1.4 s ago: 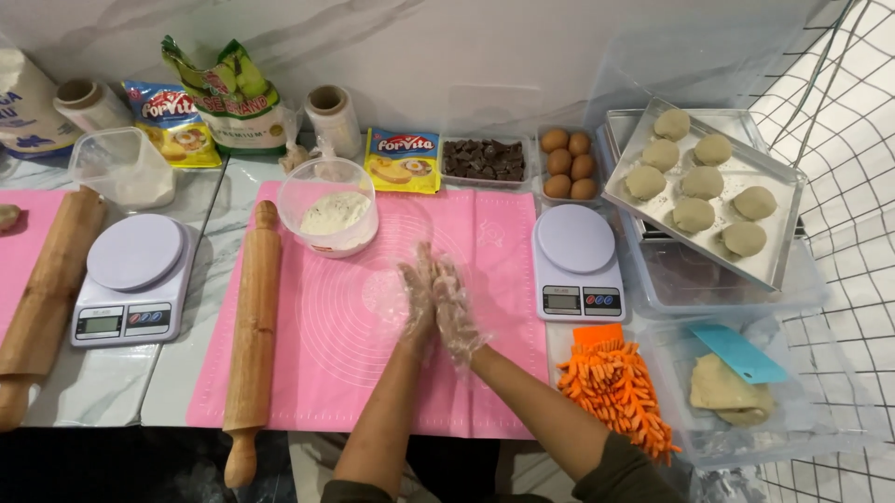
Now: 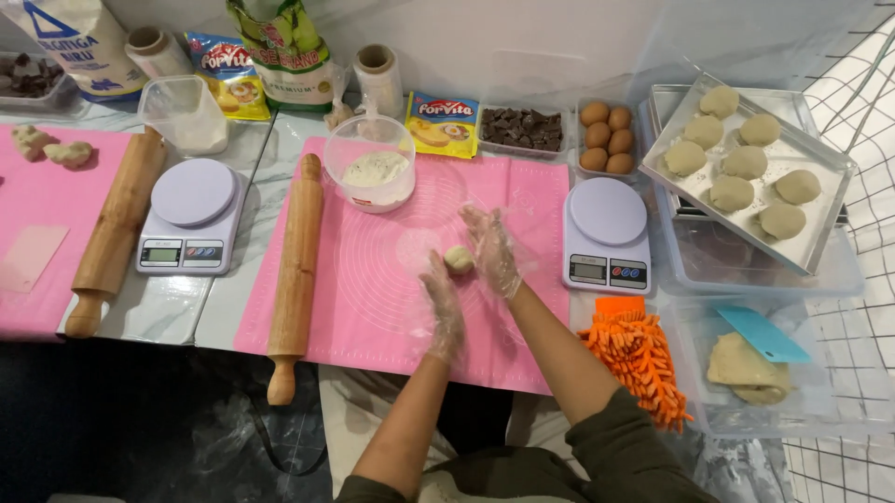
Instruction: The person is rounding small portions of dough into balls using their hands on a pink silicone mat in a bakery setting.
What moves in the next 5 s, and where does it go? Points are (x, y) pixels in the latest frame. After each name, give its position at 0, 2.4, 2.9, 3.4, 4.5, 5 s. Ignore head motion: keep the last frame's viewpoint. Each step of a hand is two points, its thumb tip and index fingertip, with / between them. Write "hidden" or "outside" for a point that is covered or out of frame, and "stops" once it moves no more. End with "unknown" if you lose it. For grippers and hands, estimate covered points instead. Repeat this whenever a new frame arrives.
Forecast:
small dough ball: (459, 260) hidden (468, 261) hidden (473, 276) (466, 270)
left hand: (419, 274)/(432, 246) (387, 275)/(390, 241) (447, 284)/(450, 254) (440, 262)/(457, 237) (423, 283)/(450, 254) (400, 281)/(421, 249)
right hand: (504, 213)/(468, 205) (442, 291)/(440, 251) (507, 232)/(478, 218) (475, 247)/(470, 235) (500, 246)/(474, 237) (459, 282)/(462, 257)

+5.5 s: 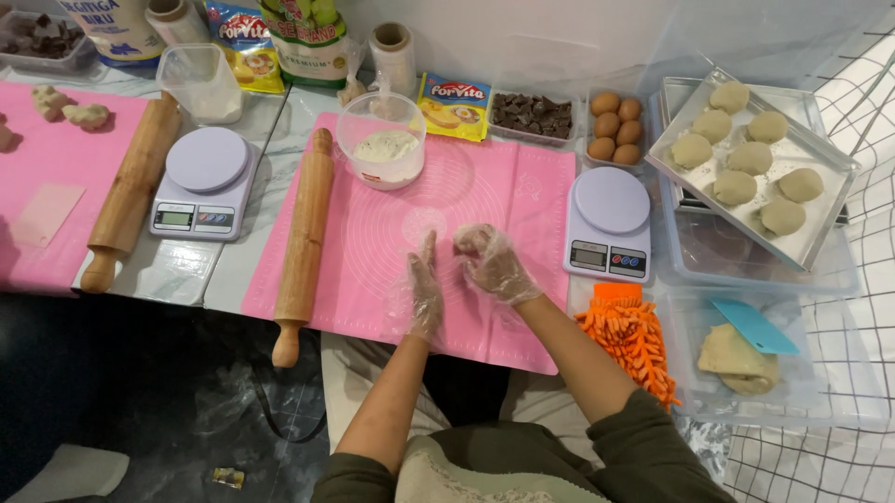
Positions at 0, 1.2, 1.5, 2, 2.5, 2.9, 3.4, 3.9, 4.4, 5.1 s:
small dough ball: (471, 243) (457, 245) (456, 245) (456, 243) (454, 247) (454, 246) (454, 246) (451, 245) (455, 248) hidden
left hand: (404, 257)/(426, 228) (414, 236)/(402, 217) (455, 257)/(442, 228) (474, 278)/(442, 244) (471, 280)/(439, 246) (465, 282)/(439, 246) (466, 283)/(439, 246) (462, 276)/(436, 245) (466, 281)/(437, 246) (423, 269)/(407, 243)
right hand: (464, 252)/(463, 242) (472, 224)/(474, 214) (446, 238)/(454, 229) (464, 228)/(464, 226) (467, 252)/(457, 230) (452, 239)/(455, 229) (452, 237)/(454, 229) (447, 245)/(450, 233) (457, 238)/(458, 232) (450, 254)/(458, 216)

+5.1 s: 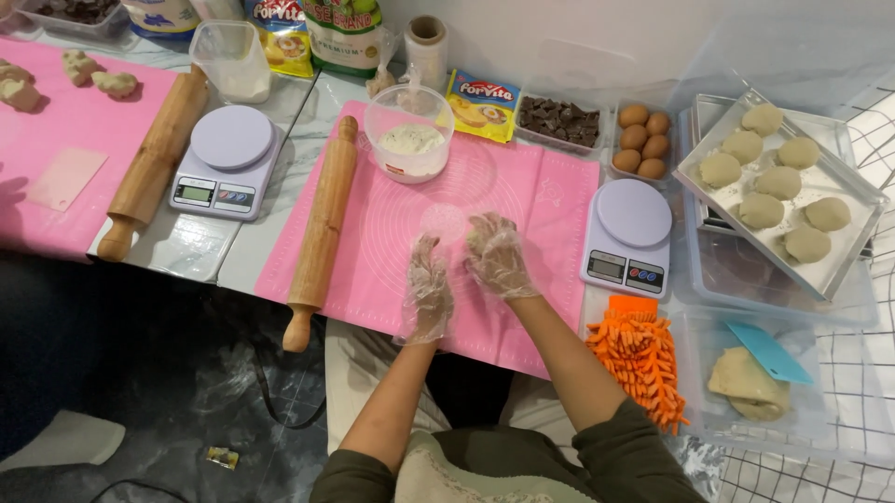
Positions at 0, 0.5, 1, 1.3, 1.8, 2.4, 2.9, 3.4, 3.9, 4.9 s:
left hand: (443, 265)/(429, 237) (454, 266)/(436, 239) (479, 257)/(475, 235) (457, 244)/(461, 224) (446, 253)/(441, 229) (493, 289)/(460, 254) (492, 291)/(461, 251) (495, 283)/(454, 235) (493, 275)/(459, 229) (488, 279)/(454, 238)
right hand: (471, 252)/(482, 215) (475, 251)/(467, 239) (506, 237)/(499, 220) (509, 240)/(500, 226) (469, 254)/(473, 234) (488, 253)/(493, 248) (482, 248)/(485, 241) (485, 250)/(489, 244) (477, 254)/(481, 247) (465, 249)/(468, 240)

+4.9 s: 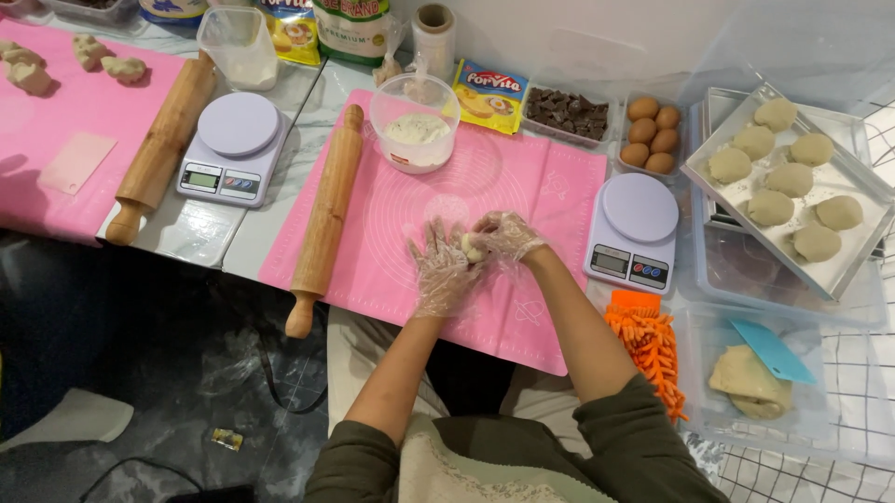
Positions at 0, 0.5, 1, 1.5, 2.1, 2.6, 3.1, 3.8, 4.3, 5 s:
left hand: (490, 269)/(457, 227) (483, 271)/(455, 221) (470, 264)/(464, 238) (463, 261)/(465, 246) (463, 250)/(462, 242) (450, 241)/(450, 240) (472, 245)/(469, 239) (498, 273)/(467, 239) (496, 267)/(469, 232) (490, 275)/(471, 233)
right hand: (468, 239)/(472, 230) (477, 235)/(479, 231) (482, 236)/(485, 230) (468, 235)/(471, 229) (484, 243)/(489, 235) (486, 236)/(490, 230) (494, 242)/(498, 234) (495, 245)/(486, 228) (488, 242)/(485, 234) (483, 238)/(485, 227)

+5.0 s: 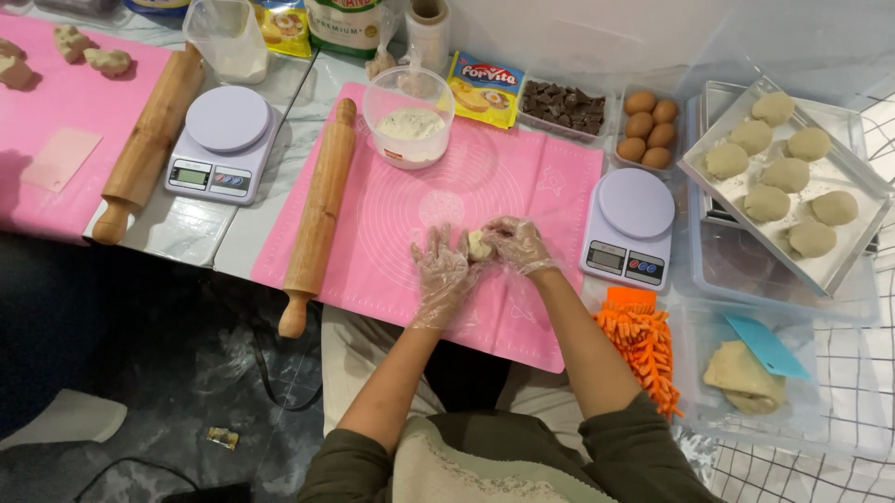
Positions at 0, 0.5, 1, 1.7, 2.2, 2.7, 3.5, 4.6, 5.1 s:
small dough ball: (478, 245) (482, 244) (481, 245) (489, 247) (465, 247) (465, 260) (460, 240) (460, 239) (465, 229)
left hand: (486, 275)/(467, 233) (486, 268)/(481, 235) (455, 260)/(448, 231) (473, 243)/(495, 228) (407, 246)/(425, 218) (412, 251)/(414, 227) (395, 268)/(391, 242) (405, 259)/(413, 227) (428, 243)/(434, 221)
right hand: (479, 237)/(481, 226) (492, 251)/(510, 219) (493, 237)/(485, 227) (515, 230)/(508, 214) (507, 228)/(494, 217) (453, 270)/(460, 240) (475, 226)/(469, 214) (469, 240)/(466, 216) (451, 245)/(462, 209)

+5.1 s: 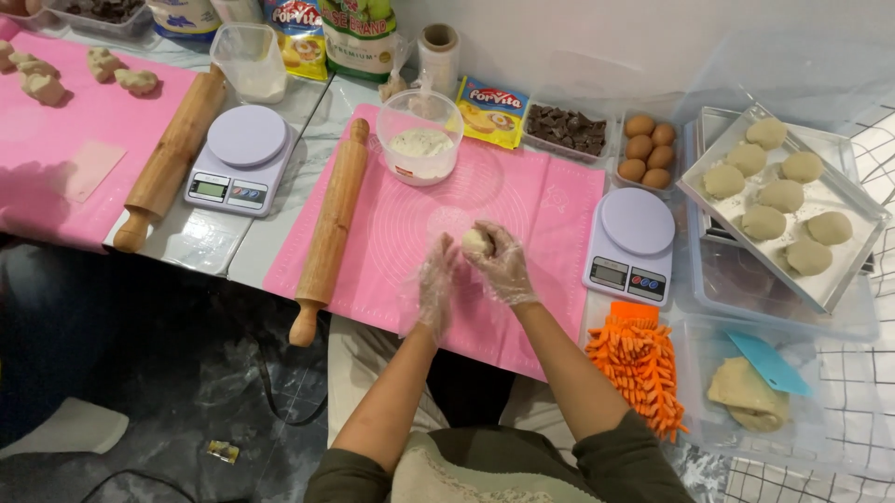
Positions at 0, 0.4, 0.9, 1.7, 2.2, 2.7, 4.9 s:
small dough ball: (475, 242) (456, 259) (472, 260) stops
left hand: (439, 255)/(445, 234) (452, 239)/(459, 241) (411, 241)/(437, 215) (415, 240)/(428, 213) (421, 256)/(432, 229) (447, 247)/(448, 224) (401, 259)/(412, 229)
right hand: (462, 257)/(473, 222) (500, 240)/(497, 227) (513, 233)/(501, 214) (477, 248)/(482, 225) (444, 282)/(457, 242) (486, 258)/(474, 238) (485, 253)/(472, 243)

